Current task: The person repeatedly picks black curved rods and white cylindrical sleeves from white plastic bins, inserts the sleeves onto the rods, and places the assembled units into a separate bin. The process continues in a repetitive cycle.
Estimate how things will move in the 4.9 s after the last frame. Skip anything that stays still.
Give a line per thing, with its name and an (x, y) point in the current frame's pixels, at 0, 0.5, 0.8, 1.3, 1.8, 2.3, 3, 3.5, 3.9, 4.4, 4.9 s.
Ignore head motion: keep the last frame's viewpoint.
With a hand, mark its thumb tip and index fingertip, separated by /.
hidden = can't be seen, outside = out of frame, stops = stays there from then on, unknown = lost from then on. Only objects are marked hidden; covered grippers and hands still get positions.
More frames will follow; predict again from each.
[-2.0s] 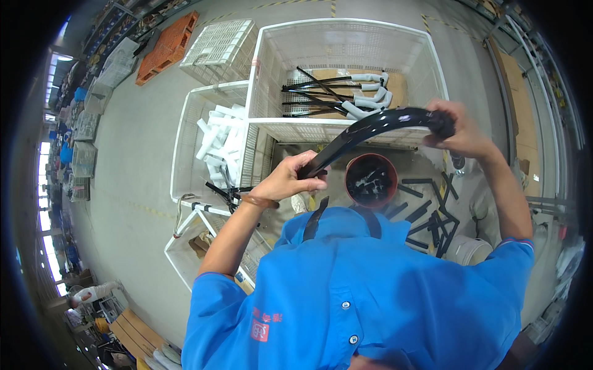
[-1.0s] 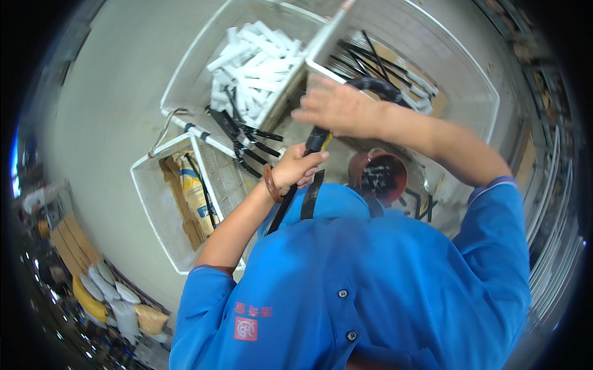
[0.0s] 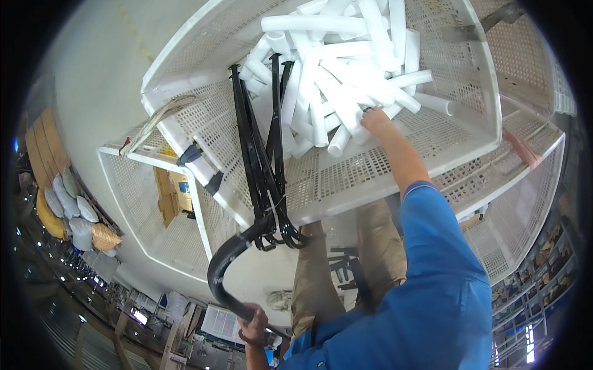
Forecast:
black curved metal rod: (236, 308) (212, 262) (242, 222) (287, 204) (315, 230) (385, 210) (485, 145) (488, 150) stops
black foam grip sleeve: (216, 270) (173, 253) (241, 301) outside hidden hidden hidden hidden hidden hidden hidden
white foam sleeve: hidden (370, 119) (373, 139) (460, 162) (415, 212) (430, 271) (486, 197) (490, 193) stops
black curved metal rod: hidden hidden hidden hidden hidden hidden hidden (272, 192) (322, 274) outside (351, 281)
left hand: (257, 308)/(256, 309) (237, 323)/(233, 321) (265, 339)/(259, 336) outside outside (414, 362)/(435, 356) (301, 294)/(296, 288) (269, 299)/(268, 293) (241, 296)/(238, 289) outside (370, 297)/(362, 293)
right hand: (368, 130)/(362, 123) (393, 204)/(386, 169) (361, 326)/(351, 352) outside outside (432, 346)/(441, 347) (507, 231)/(515, 224) (305, 233)/(311, 222) (352, 301)/(366, 294) outside (375, 263)/(377, 259)

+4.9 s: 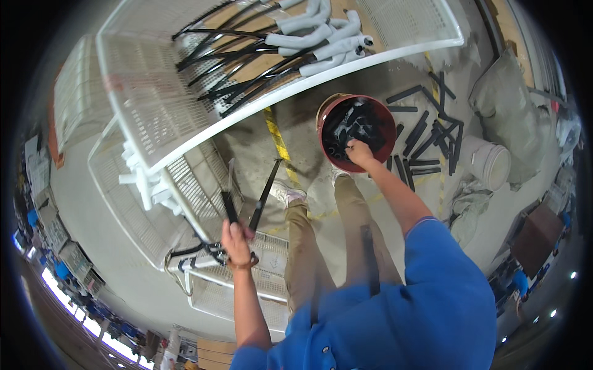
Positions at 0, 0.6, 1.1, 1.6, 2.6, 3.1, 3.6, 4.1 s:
black curved metal rod: (255, 220) (252, 219) (264, 215) (263, 299) (332, 329) (339, 330) (347, 337) outside
black foam grip sleeve: hidden hidden (432, 190) (476, 202) (462, 308) (470, 310) (458, 308) outside
left hand: (234, 223)/(239, 224) (223, 230)/(230, 233) (264, 208)/(266, 214) (289, 334)/(277, 326) (364, 355)/(335, 342) (370, 354)/(341, 344) (376, 364)/(341, 346) outside
right hand: (344, 147)/(347, 142) (355, 135)/(355, 130) (426, 211)/(430, 187) (441, 208)/(457, 189) (437, 338)/(435, 309) (438, 337)/(431, 316) (387, 332)/(379, 337) outside

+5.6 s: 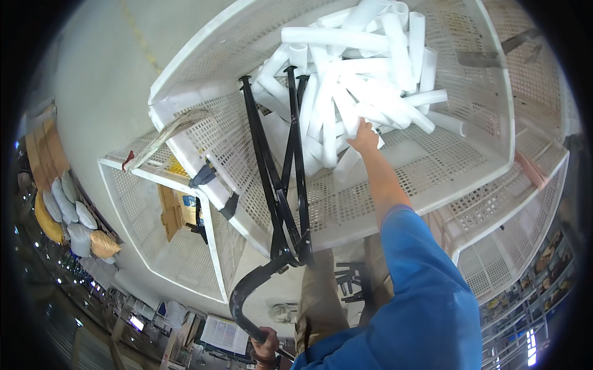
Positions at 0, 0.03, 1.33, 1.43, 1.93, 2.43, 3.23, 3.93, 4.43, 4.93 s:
black curved metal rod: (255, 333) (256, 333) outside outside outside (466, 318) hidden hidden hidden hidden
black foam grip sleeve: (237, 296) (239, 296) outside outside hidden hidden hidden hidden hidden hidden
white foam sleeve: (347, 111) (347, 111) outside outside outside (459, 354) hidden hidden hidden hidden
black curved metal rod: hidden hidden hidden hidden hidden hidden hidden (384, 344) outside (376, 313)
left hand: (271, 332)/(272, 335) (271, 331)/(272, 334) outside outside outside (429, 359)/(444, 352) (308, 318)/(303, 313) (254, 315)/(254, 310) outside (381, 312)/(380, 309)
right hand: (352, 139)/(362, 122) (351, 142)/(361, 124) outside outside outside (456, 346)/(464, 343) (451, 275)/(452, 270) (398, 358)/(410, 351) outside (385, 296)/(387, 292)

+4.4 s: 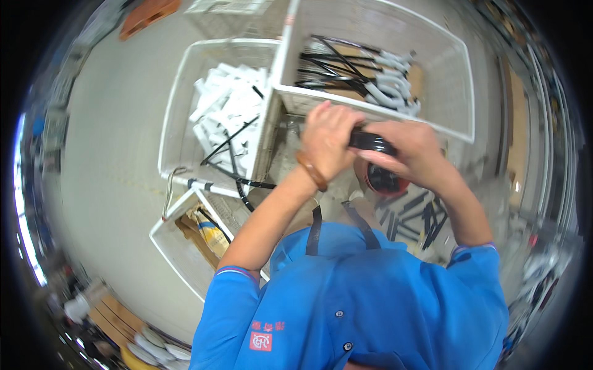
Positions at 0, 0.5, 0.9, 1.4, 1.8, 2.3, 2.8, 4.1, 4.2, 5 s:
black curved metal rod: (371, 142) (331, 167) (333, 180) (342, 174) (390, 170) (413, 197) (428, 224) (366, 210) (331, 218) (238, 245)
black foam grip sleeve: hidden hidden hidden (429, 194) (452, 181) (457, 183) (469, 226) (397, 151) (375, 133) (220, 224)
left hand: (358, 147)/(361, 117) (331, 162)/(324, 159) (319, 168)/(318, 172) (346, 157)/(340, 163) (396, 175)/(390, 166) (420, 207)/(411, 193) (431, 235)/(422, 221) (370, 244)/(361, 240) (349, 228)/(340, 227) (246, 241)/(253, 246)
right hand: (368, 159)/(370, 132) (391, 181)/(394, 179) (373, 186)/(374, 184) (434, 228)/(434, 204) (445, 182)/(452, 171) (448, 188)/(453, 174) (461, 224)/(440, 227) (390, 157)/(389, 146) (350, 184)/(343, 182) (258, 103)/(256, 102)

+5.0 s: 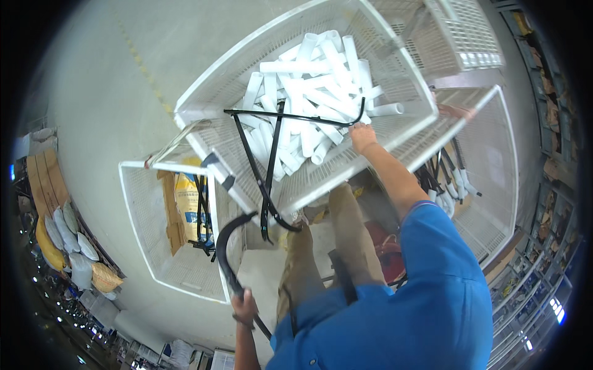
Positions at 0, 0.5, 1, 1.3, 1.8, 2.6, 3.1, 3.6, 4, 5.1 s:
black curved metal rod: (235, 287) (240, 272) (224, 265) (237, 268) (267, 287) (364, 361) (326, 366) (332, 369) (370, 316) hidden
black foam grip sleeve: (221, 245) (223, 225) (214, 190) (239, 199) (281, 238) (389, 349) (362, 352) hidden hidden hidden
white foam sleeve: hidden (315, 109) (388, 137) (396, 180) (403, 199) (458, 347) (449, 359) (386, 361) (434, 317) hidden
left hand: (246, 288)/(251, 298) (247, 272)/(253, 275) (235, 268)/(242, 268) (252, 273)/(252, 270) (285, 290)/(278, 282) (378, 365)/(371, 359) (347, 367)/(339, 365) (352, 367)/(349, 351) (394, 317)/(414, 303) (290, 282)/(285, 278)
right hand: (354, 135)/(352, 130) (331, 121)/(332, 115) (386, 127)/(379, 119) (386, 164)/(376, 154) (399, 178)/(371, 168) (408, 347)/(413, 341) (451, 349)/(478, 368) (417, 356)/(414, 359) (415, 324)/(415, 312) (321, 234)/(320, 222)

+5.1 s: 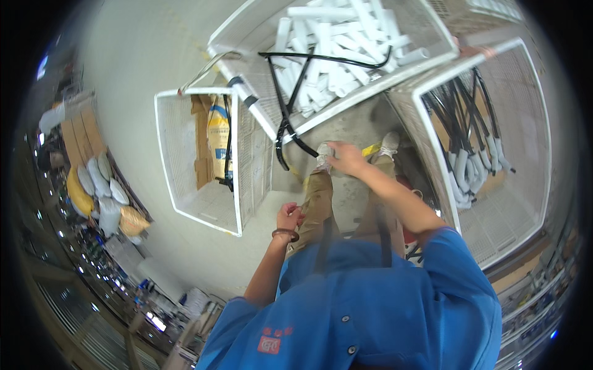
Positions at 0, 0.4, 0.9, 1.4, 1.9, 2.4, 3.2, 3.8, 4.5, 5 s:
black curved metal rod: (284, 113) (285, 97) (382, 338) (372, 198) (356, 199) (393, 224) (399, 307) (371, 320) (350, 305) (306, 259)
black foam grip sleeve: hidden hidden hidden hidden hidden (406, 275) (418, 330) (382, 333) (439, 338) (381, 223)
left hand: (298, 209)/(295, 205) (263, 224)/(263, 222) (350, 313)/(373, 305) (378, 211)/(373, 200) (373, 212)/(363, 205) (402, 240)/(394, 234) (395, 333)/(397, 324) (375, 344)/(377, 330) (323, 334)/(331, 321) (314, 270)/(305, 271)
right hand: (333, 155)/(335, 143) (292, 124)/(305, 118) outside/(424, 369) (407, 238)/(412, 236) (400, 197)/(396, 195) (395, 283)/(405, 277) (410, 324)/(424, 332) (372, 339)/(377, 327) (430, 331)/(447, 321) (315, 252)/(307, 245)

